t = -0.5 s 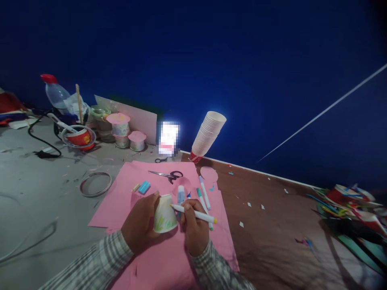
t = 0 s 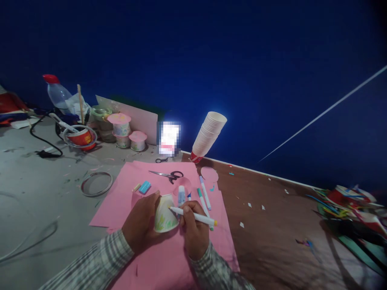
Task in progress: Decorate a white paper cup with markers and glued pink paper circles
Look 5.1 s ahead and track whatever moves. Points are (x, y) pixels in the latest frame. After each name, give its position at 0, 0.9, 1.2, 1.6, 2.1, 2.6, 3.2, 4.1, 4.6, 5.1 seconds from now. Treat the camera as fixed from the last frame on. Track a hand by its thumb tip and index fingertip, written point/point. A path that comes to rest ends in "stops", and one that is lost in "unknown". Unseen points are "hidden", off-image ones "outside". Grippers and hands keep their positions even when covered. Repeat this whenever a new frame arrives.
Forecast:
white paper cup with green and yellow drawings: (166, 213) (166, 214) (165, 214) (164, 212) (164, 213) (164, 213) (165, 213) (164, 212) (165, 213) (163, 206)
white marker with yellow end: (193, 216) (192, 216) (194, 215) (191, 221) (189, 223) (190, 222) (193, 219) (193, 220) (195, 218) (199, 219)
left hand: (174, 229)/(167, 204) (175, 231)/(168, 204) (174, 227)/(167, 201) (174, 228)/(166, 199) (175, 231)/(168, 198) (175, 231)/(167, 195) (174, 228)/(167, 202) (174, 229)/(166, 201) (173, 226)/(167, 202) (169, 220)/(156, 187)
right hand: (185, 206)/(182, 213) (183, 207)/(179, 211) (186, 206)/(182, 212) (182, 211)/(177, 216) (178, 215)/(175, 218) (179, 213)/(176, 217) (183, 211)/(179, 216) (183, 210)/(180, 216) (185, 210)/(181, 217) (191, 208)/(187, 198)

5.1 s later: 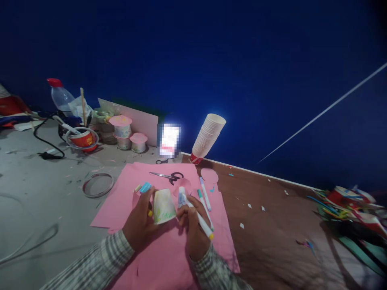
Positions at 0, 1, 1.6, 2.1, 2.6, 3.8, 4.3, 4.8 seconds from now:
white marker with yellow end: (200, 219) (200, 226) (190, 222) (188, 224) (186, 226) (193, 221) (188, 225) (190, 219)
right hand: (192, 208)/(187, 198) (189, 217)/(186, 203) (182, 214)/(175, 212) (181, 217)/(173, 214) (177, 219)/(171, 216) (188, 215)/(179, 209) (180, 217)/(174, 211) (182, 213)/(182, 200)

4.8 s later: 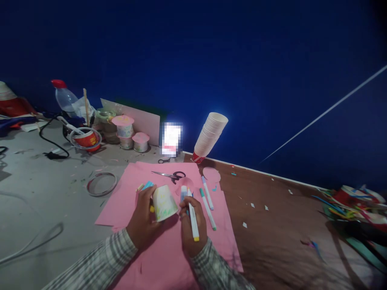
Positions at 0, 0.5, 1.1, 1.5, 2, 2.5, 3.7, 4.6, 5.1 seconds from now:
white marker with yellow end: (193, 217) (188, 217) (186, 226) (181, 229) (191, 222) (190, 222) (190, 222) (189, 224) (188, 226)
left hand: (173, 217)/(157, 186) (171, 220)/(159, 188) (174, 230)/(162, 189) (173, 226)/(160, 188) (175, 225)/(166, 190) (174, 228)/(166, 192) (176, 229)/(165, 192) (174, 227)/(165, 192) (173, 225)/(165, 191)
right hand: (185, 212)/(184, 199) (183, 213)/(182, 198) (184, 215)/(180, 204) (176, 223)/(173, 214) (185, 217)/(177, 209) (184, 215)/(176, 210) (184, 216)/(176, 212) (182, 218)/(174, 215) (182, 219)/(174, 215)

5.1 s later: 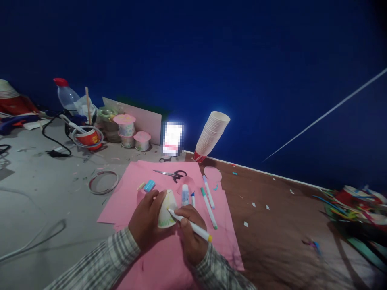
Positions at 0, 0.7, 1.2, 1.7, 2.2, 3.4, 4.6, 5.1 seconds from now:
right hand: (184, 217)/(176, 214) (181, 218)/(174, 213) (181, 219)/(174, 214) (181, 219)/(174, 214) (181, 218)/(174, 212) (183, 217)/(175, 212) (181, 222)/(174, 218) (177, 222)/(171, 218)

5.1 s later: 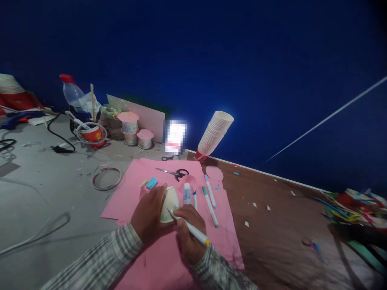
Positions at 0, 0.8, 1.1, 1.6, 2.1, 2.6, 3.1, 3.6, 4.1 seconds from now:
white marker with yellow end: (189, 226) (188, 225) (189, 226) (193, 223) (192, 224) (194, 223) (189, 226) (190, 226) (206, 215)
left hand: (177, 217)/(168, 184) (177, 216)/(168, 183) (176, 217)/(168, 183) (177, 217)/(167, 182) (178, 217)/(167, 182) (178, 220)/(166, 182) (176, 217)/(166, 182) (177, 217)/(166, 183) (178, 220)/(162, 179)
right hand: (180, 219)/(174, 215) (179, 217)/(172, 215) (180, 218)/(173, 217) (184, 214)/(177, 213) (183, 215)/(177, 213) (186, 215)/(179, 213) (180, 219)/(173, 216) (181, 219)/(174, 217) (201, 207)/(195, 195)

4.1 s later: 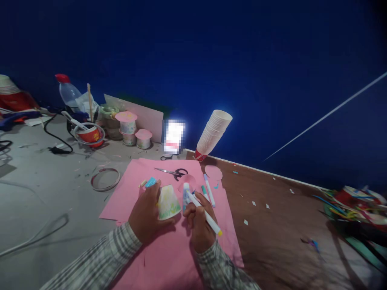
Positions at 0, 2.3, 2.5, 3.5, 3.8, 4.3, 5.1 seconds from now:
left hand: (177, 220)/(160, 179) (181, 223)/(172, 193) (181, 222)/(173, 190) stops
right hand: (200, 207)/(194, 194) (204, 209)/(192, 204) (197, 207)/(189, 205) (193, 208)/(185, 207) stops

